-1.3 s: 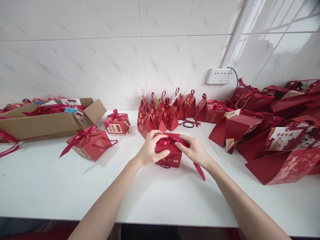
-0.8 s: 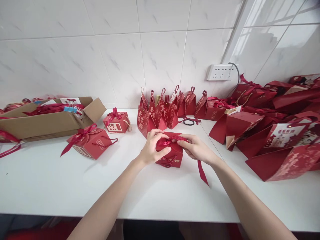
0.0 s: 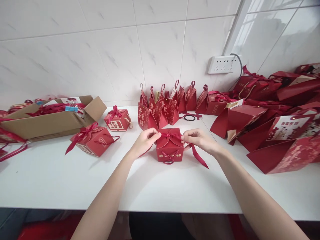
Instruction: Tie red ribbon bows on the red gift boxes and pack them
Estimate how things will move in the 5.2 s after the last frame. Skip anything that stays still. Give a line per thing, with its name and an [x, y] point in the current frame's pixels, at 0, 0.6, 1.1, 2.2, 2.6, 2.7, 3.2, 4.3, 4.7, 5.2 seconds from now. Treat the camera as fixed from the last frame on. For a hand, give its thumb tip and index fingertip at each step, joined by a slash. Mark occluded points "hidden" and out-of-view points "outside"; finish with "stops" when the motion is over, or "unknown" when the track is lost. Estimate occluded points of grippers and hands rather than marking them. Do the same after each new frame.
red gift box with ribbon: [170, 145] [169, 146] [169, 143] [167, 145] [170, 157] [172, 166] [170, 172] [172, 183] [175, 200] [179, 208]
left hand: [161, 133]/[157, 139] [170, 149]/[164, 126] [171, 145]/[165, 129] [154, 136]/[146, 142] [143, 136]/[132, 141] [141, 135]/[131, 141] [138, 148]/[127, 154] [118, 152]/[109, 158] [127, 129]/[127, 140] [167, 114]/[170, 97]
right hand: [180, 138]/[183, 144] [177, 131]/[183, 143] [178, 139]/[191, 144] [192, 144]/[191, 144] [213, 128]/[210, 130] [216, 132]/[211, 134] [222, 167]/[214, 161] [252, 158]/[238, 150] [215, 135]/[209, 145] [190, 101]/[186, 111]

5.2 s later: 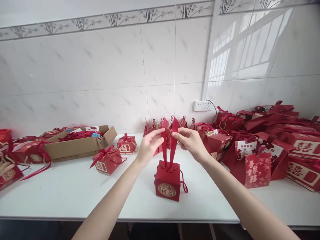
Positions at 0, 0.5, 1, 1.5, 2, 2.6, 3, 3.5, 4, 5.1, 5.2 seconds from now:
red gift box with ribbon: [168, 181] [169, 182] [168, 180] [171, 183] [170, 188] [172, 192] [173, 195] [173, 196] [174, 195] stops
left hand: [163, 138]/[165, 129] [162, 134]/[163, 127] [149, 159]/[149, 158] [163, 176]/[154, 185] [160, 181]/[152, 197] [163, 184]/[156, 195] [162, 185]/[157, 190] [160, 187]/[160, 187] [159, 179]/[156, 183] [167, 173]/[166, 176] [167, 175]/[167, 177]
right hand: [171, 132]/[173, 136] [167, 131]/[172, 134] [189, 158]/[193, 172] [177, 179]/[181, 177] [179, 184]/[189, 189] [177, 179]/[183, 188] [167, 177]/[166, 180] [167, 179]/[168, 173] [167, 177]/[164, 176] [171, 179]/[169, 183] [172, 178]/[170, 182]

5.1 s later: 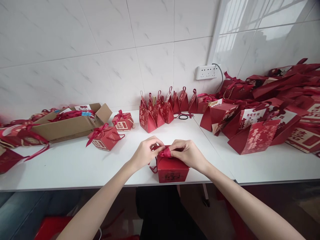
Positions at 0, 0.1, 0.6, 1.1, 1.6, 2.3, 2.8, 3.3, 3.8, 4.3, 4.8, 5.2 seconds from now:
left hand: [164, 147]/[163, 149] [164, 148]/[165, 151] [168, 154]/[168, 155] [166, 151]/[168, 156] [166, 153]/[165, 151] [169, 152]/[167, 153] [169, 153]/[166, 155] [168, 152]/[166, 154] [168, 151]/[168, 153] [170, 152]/[167, 155] [170, 152]/[165, 155] [170, 155]/[166, 157]
right hand: [169, 152]/[166, 155] [170, 151]/[168, 154] [171, 149]/[171, 151] [169, 148]/[170, 151] [170, 150]/[169, 152] [169, 151]/[169, 154] [168, 150]/[171, 152] [167, 148]/[170, 151] [167, 150]/[171, 152] [168, 150]/[170, 152] [177, 157]/[177, 161] [175, 157]/[175, 160]

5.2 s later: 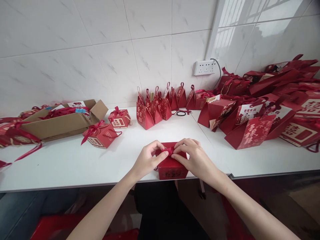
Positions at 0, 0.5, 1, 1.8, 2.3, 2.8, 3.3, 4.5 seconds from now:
left hand: [168, 151]/[164, 154] [163, 155]/[159, 161] [164, 159]/[161, 164] [164, 158]/[164, 163] [163, 153]/[162, 158] [162, 155]/[162, 159] [160, 156]/[162, 155] [163, 154]/[158, 165]
right hand: [173, 154]/[173, 156] [182, 157]/[183, 160] [169, 145]/[171, 150] [180, 159]/[184, 158] [184, 155]/[181, 156] [177, 156]/[174, 152] [173, 153]/[170, 156] [187, 157]/[187, 161]

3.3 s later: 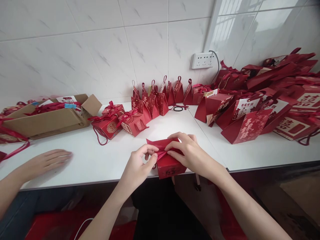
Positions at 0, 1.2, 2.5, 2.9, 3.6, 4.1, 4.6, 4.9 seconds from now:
left hand: [156, 153]/[158, 151] [159, 150]/[154, 162] stops
right hand: [170, 149]/[166, 152] [184, 153]/[183, 157] [183, 152]/[187, 157] [185, 151]/[186, 155] [182, 147]/[185, 154] [182, 149]/[186, 155] [181, 151]/[180, 151] [183, 156]/[179, 157]

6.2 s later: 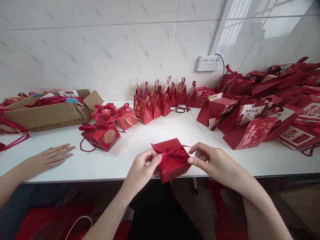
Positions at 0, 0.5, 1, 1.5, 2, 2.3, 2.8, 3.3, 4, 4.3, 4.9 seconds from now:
left hand: [161, 153]/[155, 165] [162, 154]/[155, 165] [162, 157]/[155, 166] [160, 162]/[154, 168] [160, 160]/[153, 166] [159, 161]/[152, 163] [156, 163]/[168, 154] [158, 162]/[168, 154] [161, 156]/[157, 168] [159, 156]/[154, 166] [159, 157]/[153, 167]
right hand: [186, 156]/[189, 157] [184, 151]/[186, 154] [182, 150]/[183, 152] [184, 149]/[188, 148] [191, 131]/[193, 132] [159, 151]/[157, 150] [155, 144]/[154, 147] [172, 153]/[170, 148] [185, 151]/[180, 153] [189, 149]/[184, 154] [187, 147]/[191, 146]

